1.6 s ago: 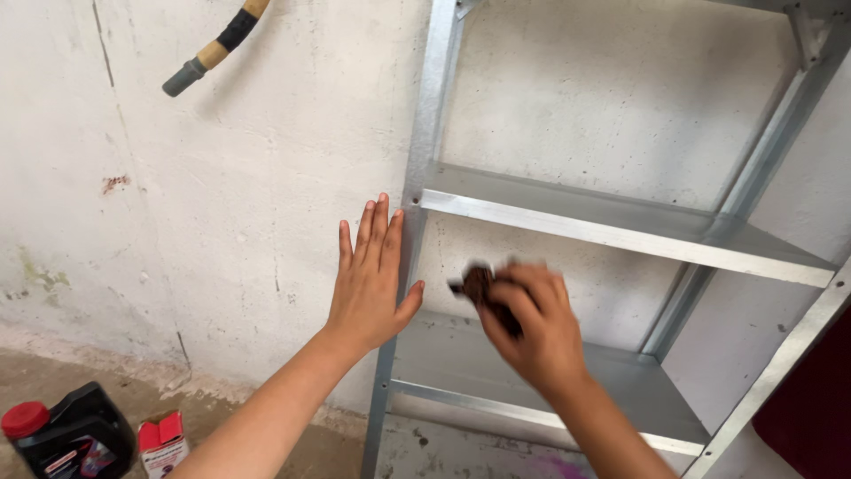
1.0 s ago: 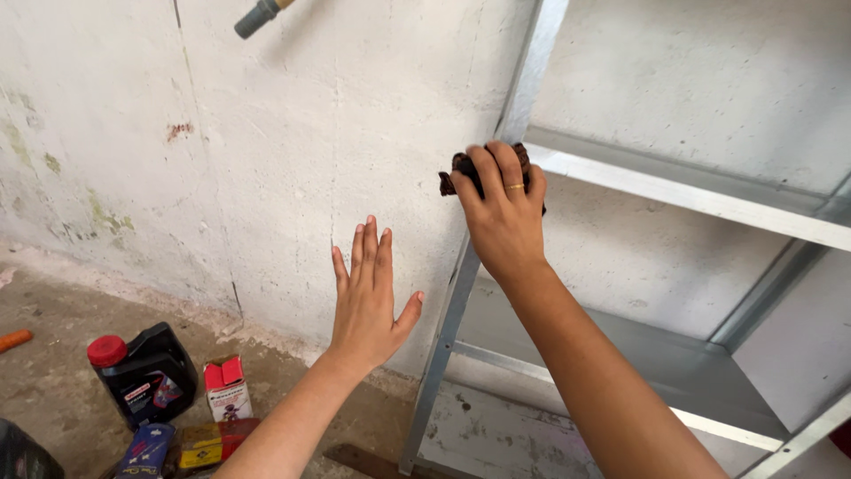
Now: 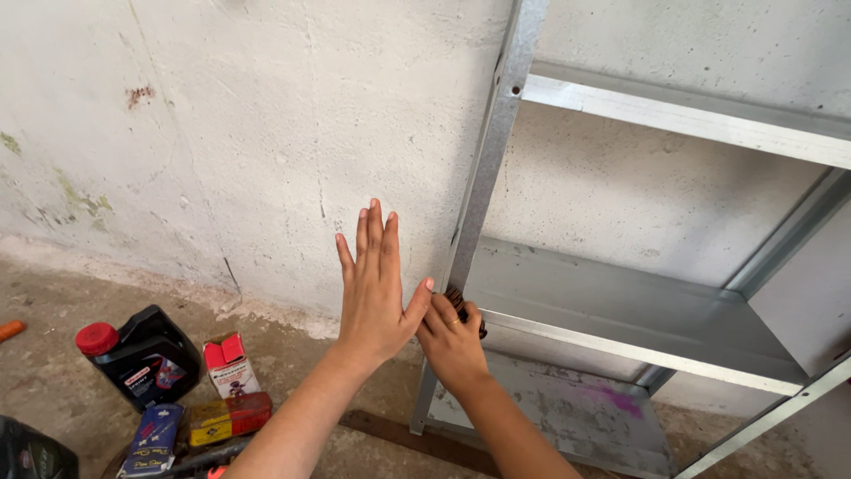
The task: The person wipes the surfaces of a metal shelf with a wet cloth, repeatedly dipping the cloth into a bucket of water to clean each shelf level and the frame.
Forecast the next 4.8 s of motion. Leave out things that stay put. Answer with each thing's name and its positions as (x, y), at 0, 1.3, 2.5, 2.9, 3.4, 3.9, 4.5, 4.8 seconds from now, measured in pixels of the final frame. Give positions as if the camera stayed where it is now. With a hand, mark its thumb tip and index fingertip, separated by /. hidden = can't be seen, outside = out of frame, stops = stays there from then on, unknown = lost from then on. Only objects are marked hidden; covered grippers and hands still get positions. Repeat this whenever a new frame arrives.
dark brown patterned cloth: (460, 309) (617, 64) (712, 120) (830, 147) outside outside outside outside
left hand: (428, 276)/(387, 214) (597, 155)/(561, 49) (565, 183)/(577, 60) (568, 176)/(565, 71) (771, 214)/(825, 113) (796, 201)/outside outside outside
right hand: (427, 334)/(416, 312) (568, 83)/(573, 41) (728, 122)/(728, 112) outside outside outside outside outside

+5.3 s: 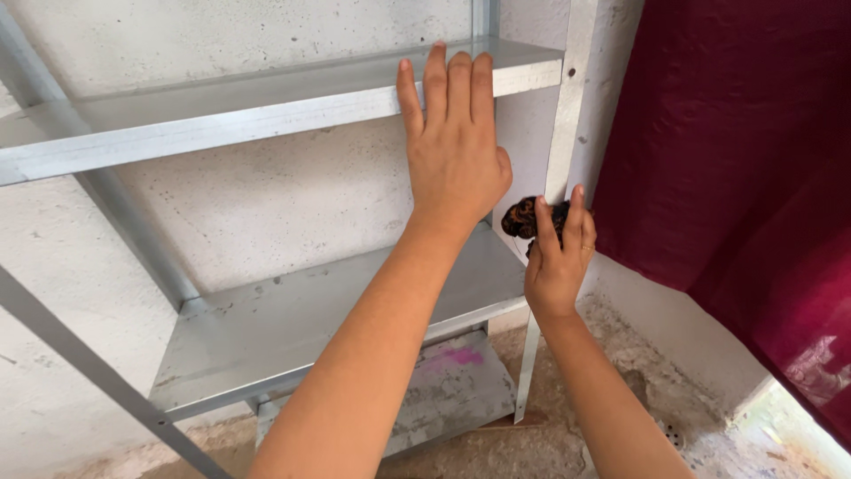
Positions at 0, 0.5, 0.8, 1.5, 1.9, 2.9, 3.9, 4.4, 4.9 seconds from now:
dark brown patterned cloth: (535, 220) (531, 261) (532, 270) (653, 383) outside outside outside outside outside
left hand: (480, 140)/(478, 53) (490, 298)/(456, 246) (493, 299)/(458, 246) (496, 305)/(474, 247) outside/(713, 469) outside outside outside outside
right hand: (545, 237)/(538, 200) (540, 277)/(534, 245) (541, 283)/(535, 253) (665, 396)/(680, 365) outside outside outside outside outside

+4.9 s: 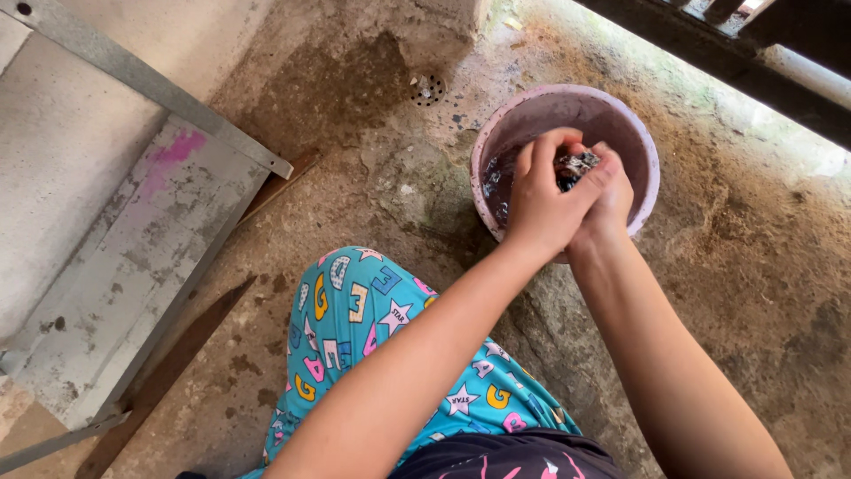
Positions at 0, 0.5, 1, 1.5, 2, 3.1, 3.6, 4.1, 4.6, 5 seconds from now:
dark brown patterned cloth: (574, 166) (580, 178) (563, 146) (561, 161) hidden (5, 426) outside outside hidden hidden
left hand: (605, 169)/(574, 141) (620, 150)/(610, 154) (608, 132)/(590, 157) (573, 96)/(561, 148) (573, 112)/(564, 156) outside outside outside unknown
right hand: (599, 150)/(583, 158) (608, 169)/(572, 134) (523, 192)/(539, 166) (523, 183)/(537, 178) (517, 190)/(536, 172) (0, 431)/(15, 363) outside outside unknown

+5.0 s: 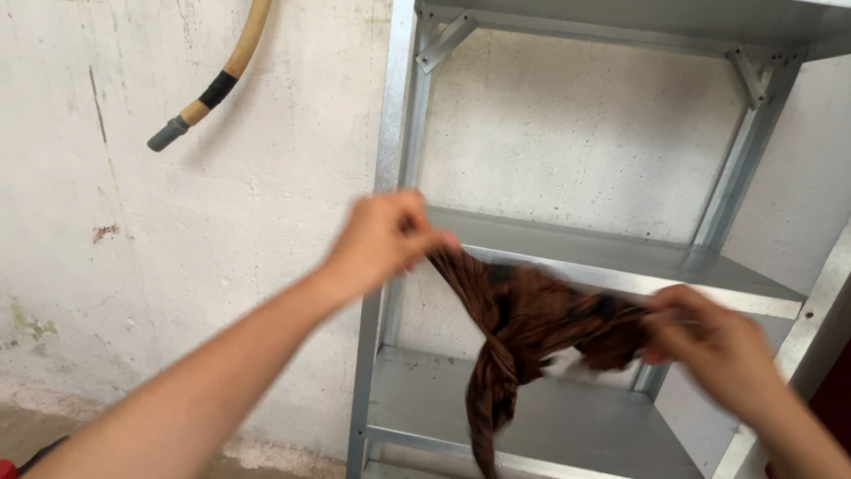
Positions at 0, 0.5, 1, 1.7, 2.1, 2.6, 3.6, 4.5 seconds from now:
dark brown patterned cloth: (535, 326) (487, 436) (495, 406) (547, 469) (673, 318) (477, 162) (399, 212) (436, 213)
left hand: (459, 236)/(425, 246) (536, 293)/(513, 296) (413, 406)/(419, 367) (375, 384)/(389, 370) (400, 411)/(436, 376) (378, 292)/(382, 219) unknown
right hand: (652, 319)/(645, 317) (531, 377)/(520, 338) (536, 408)/(529, 377) outside/(549, 451) (694, 323)/(692, 297) (500, 157)/(503, 142) (404, 208)/(381, 212) (445, 217)/(424, 213)

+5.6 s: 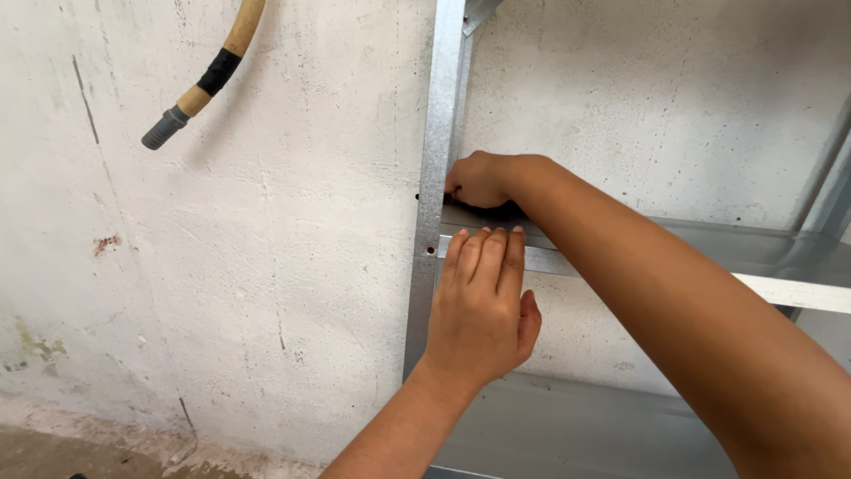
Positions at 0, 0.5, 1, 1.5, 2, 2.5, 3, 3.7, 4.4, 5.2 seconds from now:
dark brown patterned cloth: (487, 208) (490, 212) (500, 211) (569, 222) (653, 236) (658, 238) (580, 244) (470, 237) (515, 213) (530, 231)
left hand: (523, 292)/(515, 233) (517, 292)/(511, 238) (503, 299)/(510, 234) (498, 292)/(510, 235) (498, 301)/(511, 240) (422, 303)/(424, 210) stops
right hand: (456, 196)/(446, 202) (452, 198)/(448, 201) (461, 203)/(447, 198) (532, 214)/(534, 210) (640, 236)/(622, 203) (640, 238)/(631, 219) (566, 219)/(546, 232) (445, 217)/(445, 224) (506, 210)/(494, 207) (522, 235)/(495, 217)

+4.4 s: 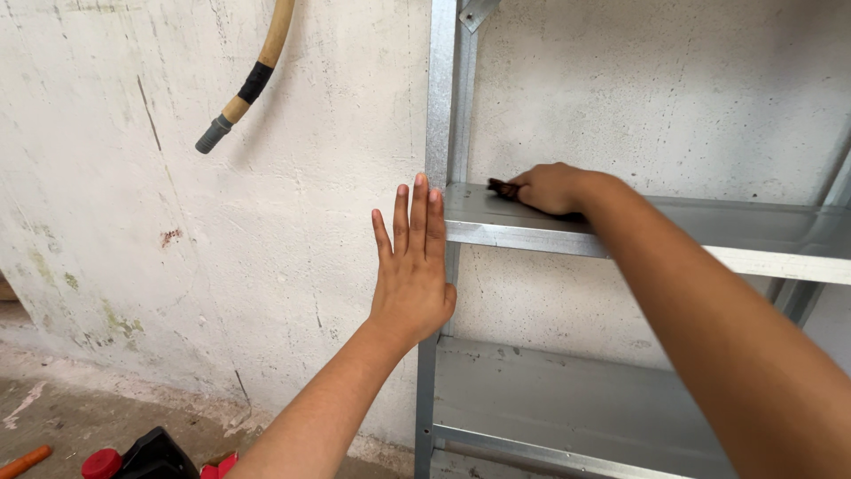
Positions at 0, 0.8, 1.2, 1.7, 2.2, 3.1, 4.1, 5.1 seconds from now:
dark brown patterned cloth: (527, 197) (533, 212) (548, 218) (638, 235) (720, 245) (584, 193) (475, 194) (562, 203)
left hand: (432, 277)/(431, 191) (430, 279)/(429, 193) (427, 280)/(427, 191) (428, 281)/(429, 193) (432, 282)/(430, 195) (523, 290)/(512, 219) (503, 287)/(499, 210) (482, 285)/(505, 215)
right hand: (517, 195)/(508, 193) (525, 216)/(502, 200) (447, 223)/(451, 205) (553, 230)/(556, 219) (649, 241)/(650, 232) (562, 126)/(571, 135) (466, 193)/(454, 189) (534, 192)/(532, 189)

